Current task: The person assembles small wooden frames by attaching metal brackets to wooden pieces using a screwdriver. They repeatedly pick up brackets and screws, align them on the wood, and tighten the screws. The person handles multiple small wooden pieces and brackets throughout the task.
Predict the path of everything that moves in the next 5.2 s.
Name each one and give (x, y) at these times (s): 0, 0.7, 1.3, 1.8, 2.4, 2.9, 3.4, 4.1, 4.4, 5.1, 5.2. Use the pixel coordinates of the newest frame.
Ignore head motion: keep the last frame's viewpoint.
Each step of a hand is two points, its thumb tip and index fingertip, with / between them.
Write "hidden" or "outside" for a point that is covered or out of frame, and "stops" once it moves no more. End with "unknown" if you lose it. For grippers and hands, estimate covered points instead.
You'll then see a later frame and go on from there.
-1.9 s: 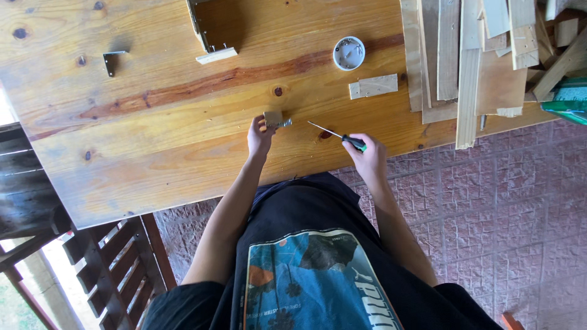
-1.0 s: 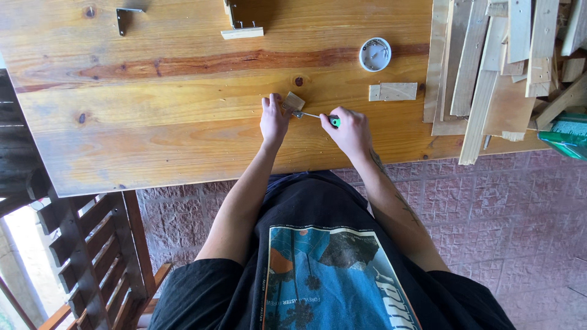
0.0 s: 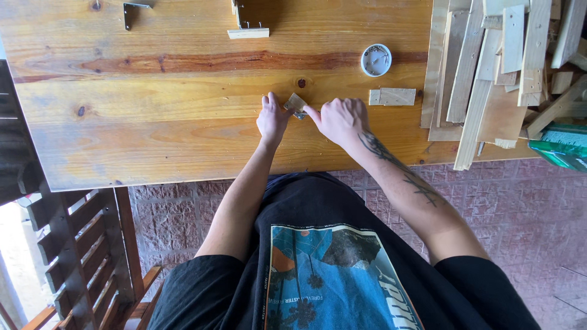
green and black screwdriver: (317, 112) (310, 112) (313, 112) (305, 107) (304, 108) (302, 110) (302, 110) (298, 107) (297, 107) stops
left hand: (294, 111)/(277, 102) (294, 112)/(283, 113) stops
right hand: (304, 108)/(333, 122) (309, 118)/(309, 114) (305, 124)/(309, 113) (308, 111)/(308, 103) (307, 113)/(306, 104) (306, 114)/(303, 107) (307, 115)/(304, 108) (293, 107)/(304, 98) (303, 109)/(291, 106) (287, 115)/(286, 90) (288, 111)/(298, 92)

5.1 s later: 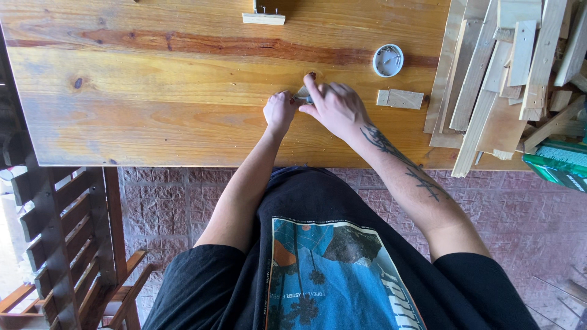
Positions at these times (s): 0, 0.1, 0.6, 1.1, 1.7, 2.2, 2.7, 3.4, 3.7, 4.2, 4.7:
green and black screwdriver: (308, 99) (310, 99) (308, 99) (306, 98) (313, 113) (338, 95) (397, 69) (352, 118) (395, 81) (314, 118) (335, 121)
metal corner bracket: (301, 104) (304, 108) (303, 108) (303, 108) (302, 107) (303, 107) (304, 106) (305, 106) (305, 107) (303, 103) (270, 111)
left hand: (301, 104)/(291, 105) (302, 104)/(292, 104) (302, 104)/(291, 105) (301, 105)/(291, 105) (301, 106)/(292, 105) (298, 103)/(292, 103) (302, 102)/(291, 104) (304, 101)/(293, 102) (305, 103)/(292, 103) (303, 104)/(292, 103) (270, 115)/(264, 116)
right hand: (302, 105)/(304, 78) (303, 100)/(315, 82) (306, 104)/(315, 93) (306, 102)/(302, 93) (310, 106)/(304, 102) (299, 97)/(299, 97) (393, 51)/(400, 42) (326, 86)/(326, 90) (390, 61)/(400, 64) (310, 110)/(310, 120) (287, 113)/(292, 115)

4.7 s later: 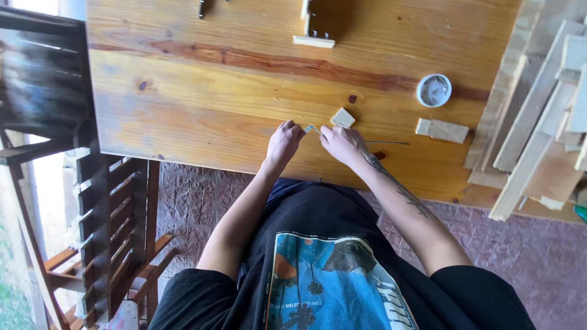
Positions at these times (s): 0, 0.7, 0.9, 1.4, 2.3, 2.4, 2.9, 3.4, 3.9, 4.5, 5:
green and black screwdriver: (369, 141) (376, 134) (374, 147) (374, 147) (374, 147) (374, 147) (374, 147) (392, 158) (381, 140) (370, 143) (361, 144)
small square wood block: (343, 118) (343, 118) (343, 118) (344, 120) (447, 152) (453, 146) (449, 130) stops
metal corner bracket: (306, 129) (204, 28) (204, 23) (196, 19) stops
L-shaped wooden corner with metal bracket: (305, 8) (305, 8) (305, 8) (305, 8) (305, 8) (305, 8) (305, 8) (305, 8) outside (337, 128) (346, 133)
left hand: (306, 134)/(300, 134) (198, 32)/(199, 38) (199, 25)/(200, 30) (324, 132)/(329, 107) (348, 176)/(350, 168) (344, 175)/(346, 166) (336, 160)/(336, 152) (321, 2)/outside outside (335, 127)/(332, 123) (341, 136)/(332, 143)
right hand: (323, 137)/(327, 139) (326, 137)/(333, 122) (333, 140)/(339, 123) (346, 141)/(342, 132) (440, 147)/(444, 156) (450, 140)/(450, 149) (445, 147)/(452, 156) (407, 162)/(415, 162) (413, 148)/(429, 143) (410, 159)/(428, 149) (387, 159)/(400, 152)

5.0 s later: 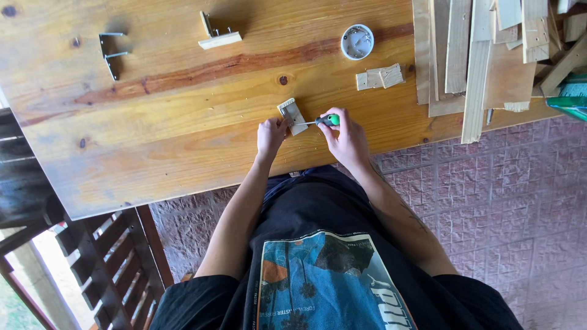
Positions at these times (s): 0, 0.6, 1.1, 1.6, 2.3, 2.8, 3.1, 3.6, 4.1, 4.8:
right hand: (321, 125)/(330, 114) (311, 131)/(315, 121) (310, 136)/(313, 126) (313, 136)/(315, 127) (315, 137)/(317, 127) (299, 134)/(323, 140) (300, 136)/(316, 134) (303, 148)/(305, 134) (315, 137)/(314, 131) (307, 134)/(322, 137)

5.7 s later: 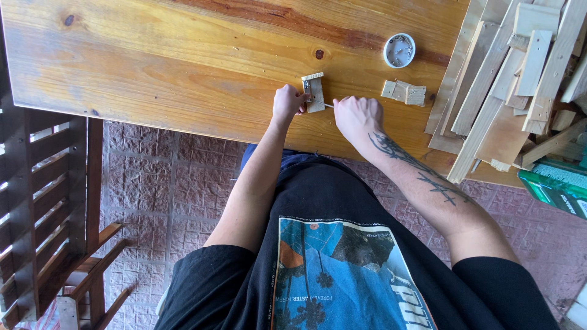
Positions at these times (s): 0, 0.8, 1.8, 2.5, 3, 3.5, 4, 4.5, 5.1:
green and black screwdriver: (334, 107) (359, 118) (302, 102) (338, 103) (400, 66) (315, 87) (341, 105) (315, 109) (311, 106)
L-shaped wooden corner with metal bracket: (314, 93) (314, 91) (312, 84) (318, 91) (324, 89) (292, 92) (288, 94) stops
left hand: (308, 96)/(302, 106) (307, 96)/(303, 106) (309, 94)/(300, 108) (320, 97)/(302, 109) (319, 86)/(313, 74) (287, 85)/(282, 88) (283, 83)/(276, 75) (286, 100)/(270, 81) (286, 99)/(271, 77)
right hand: (330, 104)/(350, 116) (371, 130)/(371, 112) (310, 101)/(313, 99) (332, 96)/(332, 93) (392, 54)/(394, 54) (305, 99)/(324, 85) (345, 119)/(347, 107) (319, 113)/(321, 107) (316, 111)/(316, 105)

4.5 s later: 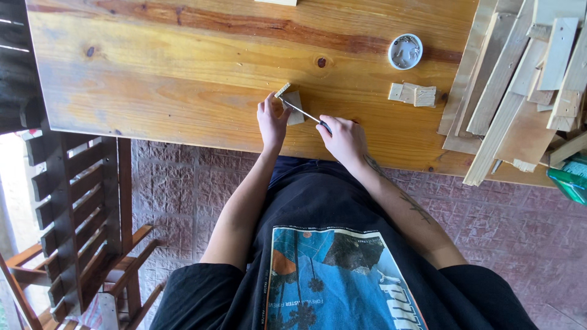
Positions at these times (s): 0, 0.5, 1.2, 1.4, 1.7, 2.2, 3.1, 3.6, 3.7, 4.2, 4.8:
green and black screwdriver: (316, 120) (311, 118) (286, 103) (285, 101) (287, 103) (291, 106) (323, 107) (324, 115) (324, 112) (338, 105) (385, 77)
left hand: (290, 110)/(273, 93) (290, 108)/(274, 89) (293, 107)/(275, 85) (293, 106)/(276, 84) (293, 108)/(276, 84) (293, 108)/(277, 84) (290, 112)/(269, 90) (288, 108)/(287, 99) (290, 108)/(290, 100) (322, 115)/(319, 116) (334, 114)/(336, 108)
right hand: (320, 124)/(321, 118) (316, 122)/(316, 116) (297, 104)/(297, 103) (304, 97)/(304, 100) (286, 94)/(288, 102) (292, 119)/(289, 92) (332, 106)/(330, 100) (319, 116)/(331, 129) (317, 113)/(329, 130) (324, 117)/(326, 124) (362, 92)/(365, 94)

